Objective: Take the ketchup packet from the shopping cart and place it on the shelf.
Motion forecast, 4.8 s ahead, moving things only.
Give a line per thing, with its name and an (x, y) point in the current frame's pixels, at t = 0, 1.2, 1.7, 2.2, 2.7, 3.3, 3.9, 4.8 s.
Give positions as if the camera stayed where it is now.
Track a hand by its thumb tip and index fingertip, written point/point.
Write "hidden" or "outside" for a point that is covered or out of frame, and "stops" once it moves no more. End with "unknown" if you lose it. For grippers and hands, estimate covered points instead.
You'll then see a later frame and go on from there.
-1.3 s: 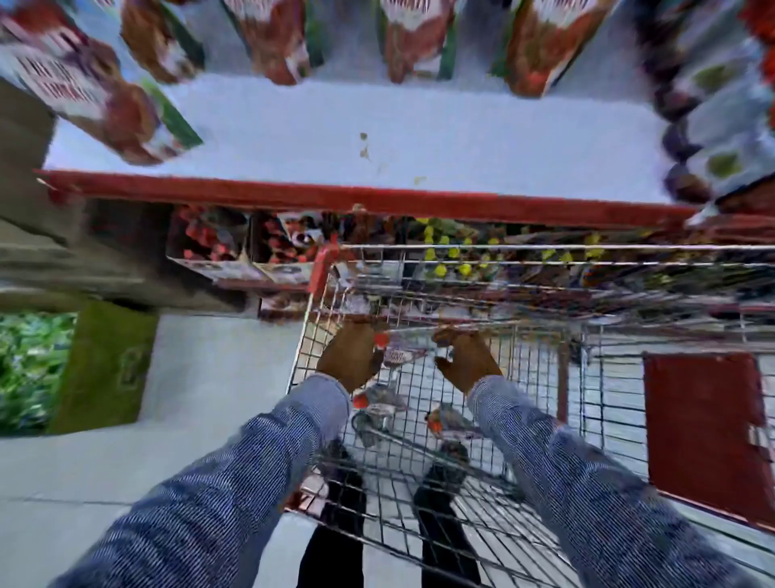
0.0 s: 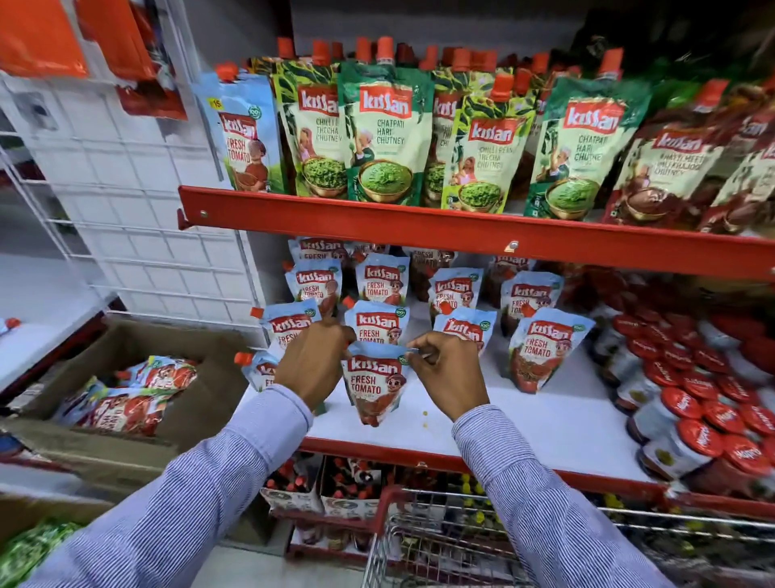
Kissan tomato ketchup pouch: hidden outside outside (493, 433) (475, 401) (480, 424) stops
Kissan tomato ketchup pouch: outside outside outside outside outside outside outside (576, 510)
left hand: (336, 353)/(355, 343) outside outside (471, 409)/(470, 401) (452, 377)/(454, 375) (488, 528)/(490, 502) outside (566, 488)/(568, 468)
right hand: (411, 355)/(408, 349) outside outside (541, 395)/(525, 391) (519, 370)/(503, 368) (567, 499)/(566, 470) outside (624, 479)/(623, 474)

